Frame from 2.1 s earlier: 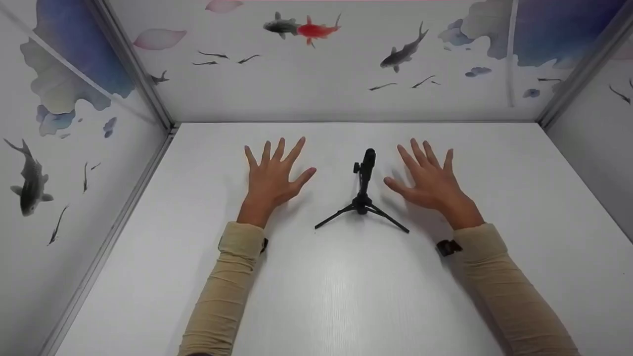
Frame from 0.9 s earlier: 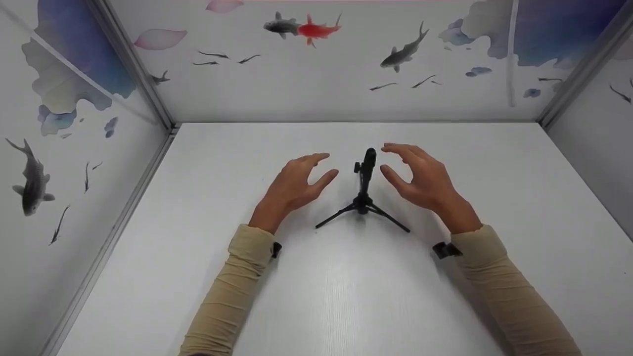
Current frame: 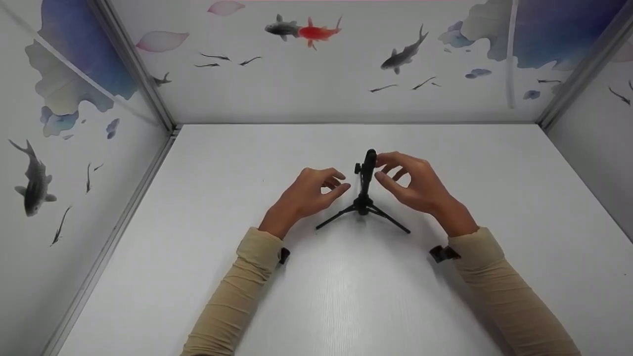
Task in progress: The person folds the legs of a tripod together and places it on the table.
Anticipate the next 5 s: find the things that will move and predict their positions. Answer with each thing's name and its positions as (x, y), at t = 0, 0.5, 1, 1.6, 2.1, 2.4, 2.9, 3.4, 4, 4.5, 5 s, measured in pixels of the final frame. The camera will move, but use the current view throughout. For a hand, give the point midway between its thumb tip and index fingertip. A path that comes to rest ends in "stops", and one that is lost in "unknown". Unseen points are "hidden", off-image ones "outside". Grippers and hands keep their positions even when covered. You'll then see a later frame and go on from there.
left hand: (352, 187) (356, 192) (359, 200) (362, 206) stops

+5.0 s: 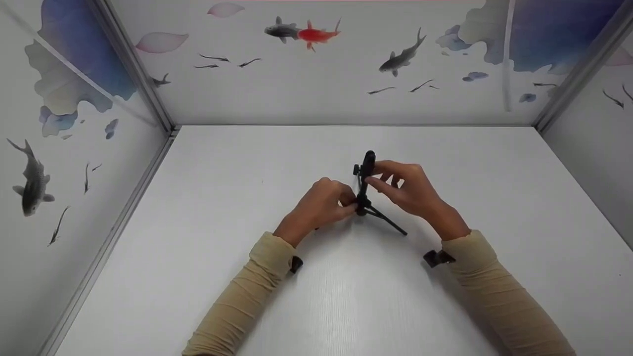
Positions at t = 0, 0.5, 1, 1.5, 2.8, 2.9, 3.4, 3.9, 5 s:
left hand: (362, 206) (362, 205) (363, 203) (362, 202) (363, 199) (363, 199) (363, 198) (363, 195) (363, 192)

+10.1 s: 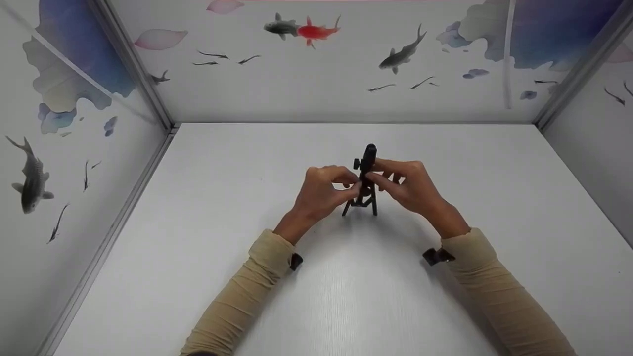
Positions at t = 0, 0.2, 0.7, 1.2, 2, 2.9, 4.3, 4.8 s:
left hand: (362, 183) (363, 184) (363, 186) (357, 203) stops
right hand: (370, 173) (370, 174) (369, 174) (369, 174) (368, 173) (382, 181) (367, 206) (366, 206)

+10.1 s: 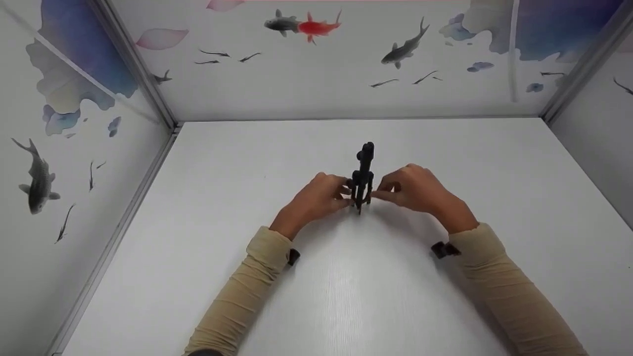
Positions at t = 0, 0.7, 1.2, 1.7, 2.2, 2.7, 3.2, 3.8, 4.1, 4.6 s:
left hand: (360, 197) (363, 201) (363, 203) (365, 204) (367, 204) (366, 204) (367, 203) (372, 157) stops

